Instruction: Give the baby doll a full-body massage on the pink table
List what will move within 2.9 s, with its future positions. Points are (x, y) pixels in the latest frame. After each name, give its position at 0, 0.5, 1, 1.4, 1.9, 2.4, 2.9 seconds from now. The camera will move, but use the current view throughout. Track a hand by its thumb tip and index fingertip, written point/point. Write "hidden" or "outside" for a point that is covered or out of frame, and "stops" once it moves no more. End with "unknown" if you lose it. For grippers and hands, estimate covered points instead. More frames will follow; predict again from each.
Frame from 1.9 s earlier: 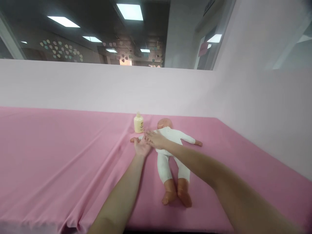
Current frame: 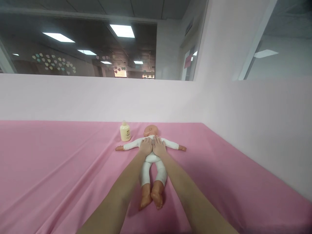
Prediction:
left hand: (153, 144)/(153, 141) (152, 148)/(153, 144) (151, 144)/(146, 141) (154, 145)/(154, 139) (153, 145)/(149, 138) (155, 151)/(154, 142) (155, 150)/(155, 140)
right hand: (154, 144)/(155, 137) (150, 147)/(147, 140) (151, 152)/(154, 144) (150, 156)/(146, 150) (152, 154)/(154, 159) (148, 153)/(146, 144) (147, 144)/(146, 139)

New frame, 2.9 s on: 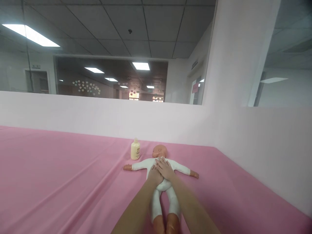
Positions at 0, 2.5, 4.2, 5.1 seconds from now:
left hand: (165, 173)/(165, 162) (164, 175)/(163, 166) (168, 163)/(169, 159) (157, 186)/(162, 179)
right hand: (157, 166)/(156, 159) (156, 162)/(160, 157) (157, 183)/(158, 168) (173, 182)/(166, 179)

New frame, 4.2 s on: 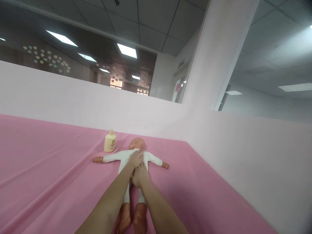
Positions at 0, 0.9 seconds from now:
left hand: (143, 155)/(145, 151) (130, 176)/(135, 170)
right hand: (130, 174)/(133, 160) (145, 172)/(139, 170)

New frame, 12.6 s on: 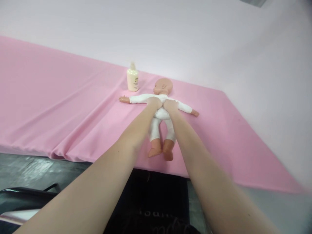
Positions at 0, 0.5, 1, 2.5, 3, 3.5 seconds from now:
baby doll in white suit: (162, 107) (162, 107) (162, 107) (163, 106) (165, 99) (182, 79)

